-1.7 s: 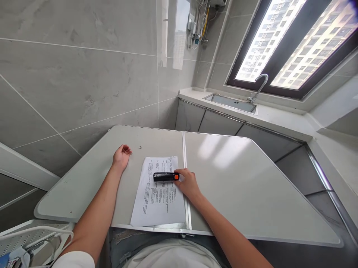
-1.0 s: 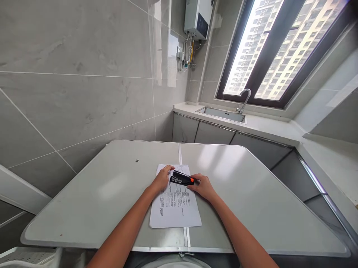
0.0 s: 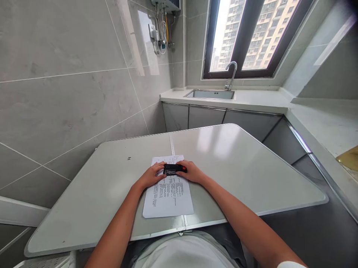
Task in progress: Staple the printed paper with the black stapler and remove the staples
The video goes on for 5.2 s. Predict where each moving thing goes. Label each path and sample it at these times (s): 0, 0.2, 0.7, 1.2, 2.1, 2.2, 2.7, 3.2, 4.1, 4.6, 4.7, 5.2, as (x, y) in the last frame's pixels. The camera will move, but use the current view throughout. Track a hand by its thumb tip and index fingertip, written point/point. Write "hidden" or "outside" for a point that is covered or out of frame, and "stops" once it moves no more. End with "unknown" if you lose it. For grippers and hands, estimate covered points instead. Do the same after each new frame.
black stapler with orange button: (175, 169) (176, 169) (178, 169) (178, 168) (179, 168) (179, 168) (179, 169) (177, 168) (170, 162) (178, 159) (179, 162) (173, 171)
left hand: (167, 176)/(170, 168) (168, 178)/(171, 168) (167, 177)/(169, 169) (168, 177)/(169, 170) (168, 177)/(169, 169) (168, 177)/(169, 170) (168, 178)/(168, 172) (167, 176)/(164, 160) (153, 172)/(163, 160) (154, 165)/(159, 156) (155, 163)/(158, 155) (150, 157)/(154, 155)
right hand: (178, 173)/(175, 167) (179, 172)/(176, 166) (191, 161)/(195, 169) (190, 163)/(197, 169) (191, 163)/(198, 167) (191, 164)/(198, 167) (178, 158)/(183, 164) (175, 171)/(173, 168) (171, 169)/(164, 171) (176, 162)/(174, 158) (176, 165)/(174, 161) (172, 174)/(169, 168)

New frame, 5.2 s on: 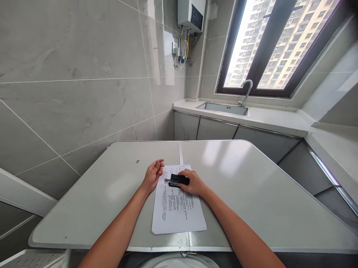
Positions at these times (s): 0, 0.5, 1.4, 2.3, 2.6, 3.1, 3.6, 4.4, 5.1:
small strip of staples: (138, 161) (138, 161) (138, 161) hidden hidden hidden hidden (164, 165) (168, 176)
left hand: (160, 162)/(164, 160) (170, 172)/(175, 165) (145, 167)/(145, 164) (144, 165)/(141, 159) (143, 166)/(145, 161) (145, 165)/(147, 163) (149, 162)/(151, 162) (165, 167)/(165, 164) (171, 183)/(172, 175)
right hand: (180, 183)/(178, 177) (171, 182)/(168, 178) (204, 160)/(202, 161) (203, 160)/(199, 162) (200, 163)/(197, 163) (201, 164)/(198, 162) (193, 163)/(189, 163) (180, 184)/(176, 175) (180, 184)/(176, 177)

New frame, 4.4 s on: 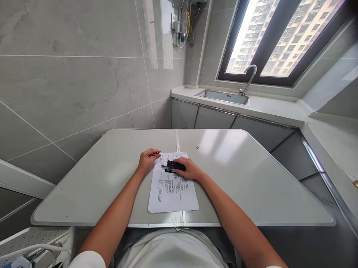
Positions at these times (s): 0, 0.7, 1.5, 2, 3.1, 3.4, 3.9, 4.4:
black stapler with orange button: (175, 167) (175, 167) (176, 165) (181, 162) (176, 166) (176, 165) (179, 162) (199, 153)
small strip of staples: (159, 153) (164, 163) hidden hidden hidden hidden hidden hidden
left hand: (161, 155)/(161, 152) (166, 169)/(168, 162) (167, 168)/(167, 166) (165, 162)/(167, 163) (169, 167)/(168, 165) (170, 167)/(169, 166) (170, 163)/(169, 162) (173, 167)/(175, 160)
right hand: (175, 171)/(172, 163) (175, 171)/(172, 164) (176, 169)/(174, 161) (179, 164)/(178, 158) (175, 168)/(173, 161) (175, 167)/(174, 161) (178, 164)/(177, 157) (199, 153)/(199, 148)

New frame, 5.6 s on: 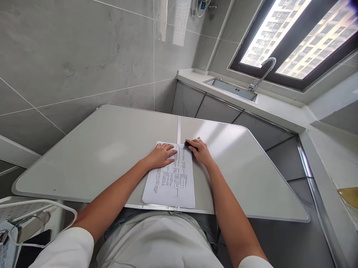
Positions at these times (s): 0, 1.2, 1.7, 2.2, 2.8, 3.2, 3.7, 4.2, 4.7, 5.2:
black stapler with orange button: (190, 145) (190, 146) (189, 146) (187, 147) (197, 144) (176, 148) (183, 156) (208, 162) stops
printed paper: (171, 175) (171, 175) (171, 175) (171, 175) (171, 175) (171, 175) (183, 173) (208, 179) stops
left hand: (174, 160)/(177, 154) (174, 160)/(177, 153) (175, 160)/(177, 154) (175, 160)/(177, 154) (173, 157)/(176, 151) (155, 136)/(158, 139) (157, 140)/(158, 146) (158, 143)/(160, 146) (156, 144)/(155, 151) (155, 146)/(155, 151)
right hand: (190, 146)/(185, 141) (190, 146)/(184, 142) (190, 146)/(184, 142) (188, 147)/(181, 146) (202, 149)/(200, 144) (180, 153)/(178, 149) (186, 160)/(184, 155) (209, 164)/(208, 159) (231, 152)/(233, 159) (231, 155)/(233, 160)

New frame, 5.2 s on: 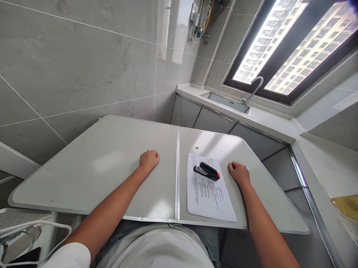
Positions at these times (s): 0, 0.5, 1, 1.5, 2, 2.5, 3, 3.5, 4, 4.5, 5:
black stapler with orange button: (207, 172) (207, 172) (207, 172) (206, 170) (196, 171) (184, 170) (157, 166) (146, 163) (149, 166) stops
printed paper: (208, 188) (208, 188) (208, 188) (208, 188) (200, 188) (186, 188) (159, 185) (145, 183) stops
small strip of staples: (197, 147) (197, 147) (197, 147) (197, 147) (197, 147) (197, 147) (197, 147) (197, 147) (196, 148) (178, 147) (152, 140)
left hand: (156, 155)/(156, 160) (157, 155)/(156, 160) (158, 154)/(157, 160) (163, 154)/(161, 162) (164, 155)/(160, 161) (165, 153)/(160, 160) (139, 136)/(133, 144) (127, 136)/(126, 137) (126, 134)/(129, 136) (128, 136)/(131, 136) (130, 133)/(133, 138)
right hand: (230, 164)/(231, 170) (229, 164)/(232, 171) (225, 165)/(231, 172) (206, 172)/(206, 167) (194, 172)/(195, 169) (182, 171)/(183, 167) (154, 169)/(156, 165) (145, 163)/(146, 159) (197, 149)/(195, 148) (179, 148)/(177, 147) (153, 141)/(151, 138)

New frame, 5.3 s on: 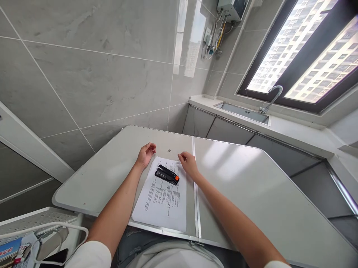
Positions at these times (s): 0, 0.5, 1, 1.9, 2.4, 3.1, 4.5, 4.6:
left hand: (151, 143)/(154, 146) (155, 145)/(156, 150) (165, 155)/(164, 157) (168, 158)/(167, 160) stops
right hand: (179, 155)/(179, 159) (171, 180)/(171, 172) (181, 170)/(179, 169) (190, 168)/(187, 165) (191, 165)/(188, 166) (192, 164)/(188, 163) stops

